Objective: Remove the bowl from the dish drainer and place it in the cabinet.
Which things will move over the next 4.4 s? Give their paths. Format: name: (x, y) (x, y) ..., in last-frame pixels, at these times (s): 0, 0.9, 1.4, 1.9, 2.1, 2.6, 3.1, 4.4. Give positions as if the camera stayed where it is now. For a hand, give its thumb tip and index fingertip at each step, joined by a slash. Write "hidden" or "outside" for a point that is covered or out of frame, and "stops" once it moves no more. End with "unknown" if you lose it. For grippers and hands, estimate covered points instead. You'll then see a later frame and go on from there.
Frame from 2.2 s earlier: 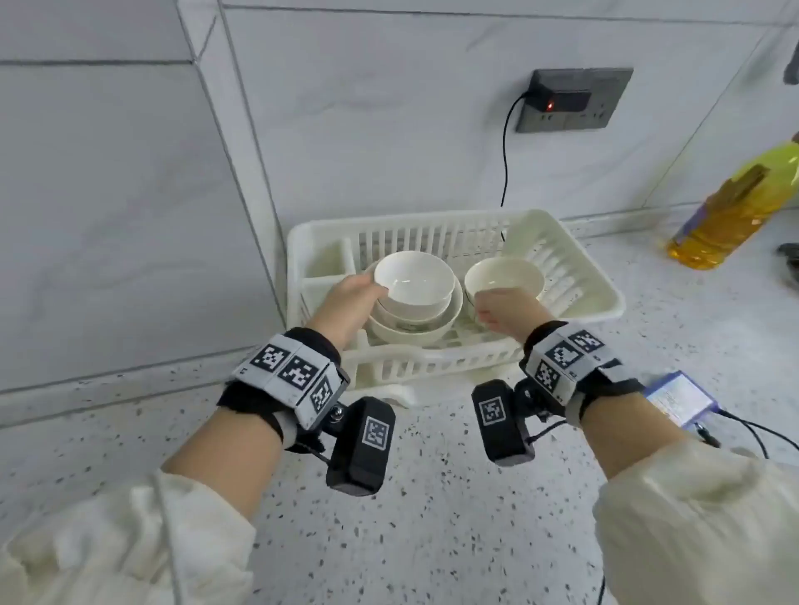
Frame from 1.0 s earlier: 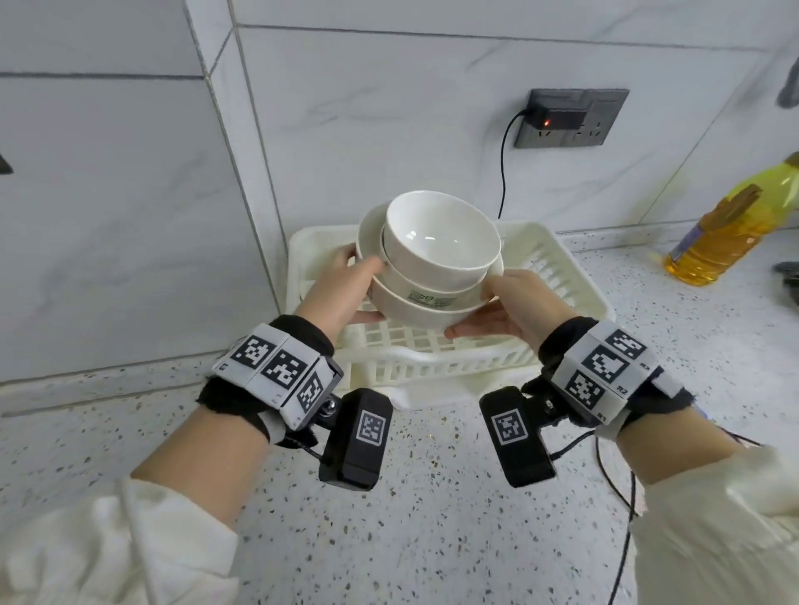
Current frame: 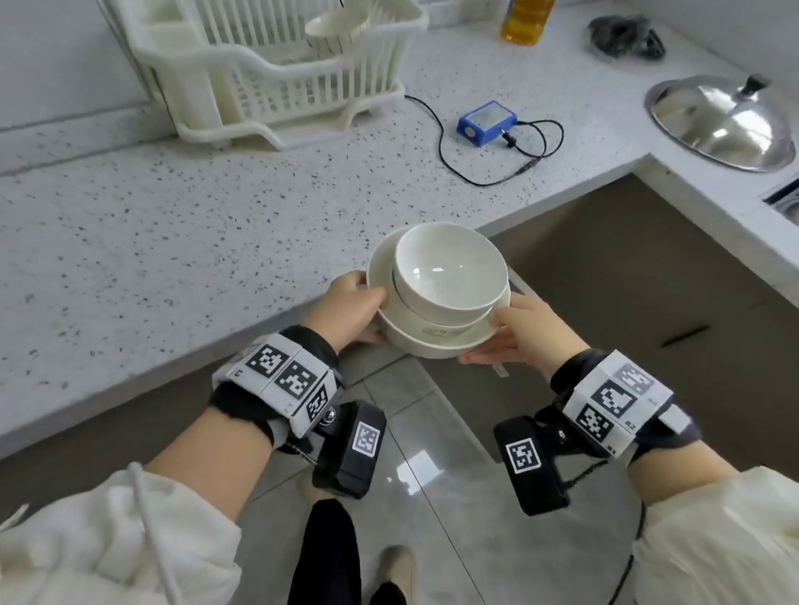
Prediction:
stack of white bowls: (439, 289) (338, 334) (315, 330) (313, 327) (314, 315) stops
left hand: (382, 298)/(392, 284) (319, 357)/(309, 330) (305, 350)/(286, 330) (308, 350)/(287, 329) (309, 348)/(292, 325) (371, 309)/(383, 306) outside (324, 47)/(318, 52)
right hand: (492, 325)/(462, 305) (365, 345)/(359, 332) (334, 331)/(337, 324) (336, 335)/(335, 320) (345, 337)/(337, 326) (388, 301)/(371, 301) (361, 8)/(342, 5) (364, 34)/(362, 49)

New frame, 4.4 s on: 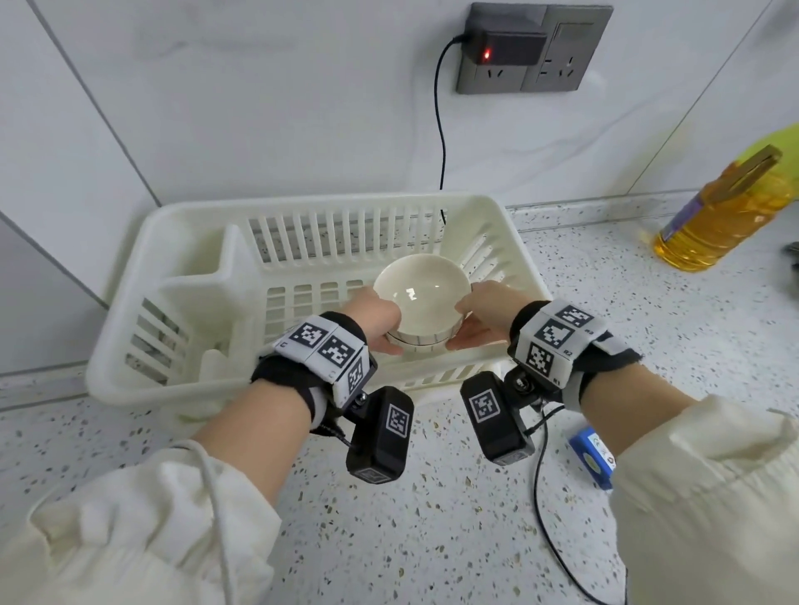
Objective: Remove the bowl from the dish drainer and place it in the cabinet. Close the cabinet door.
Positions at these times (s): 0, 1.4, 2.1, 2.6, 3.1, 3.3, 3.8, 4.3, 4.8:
cream bowl with grid pattern: (422, 301) outside outside outside (398, 584) outside stops
left hand: (392, 322)/(388, 306) outside outside outside/(374, 573) (385, 584)/(375, 547) outside/(366, 565) outside outside outside
right hand: (456, 311)/(451, 310) outside outside outside/(430, 583) (416, 599)/(423, 566) outside/(428, 589) outside outside outside

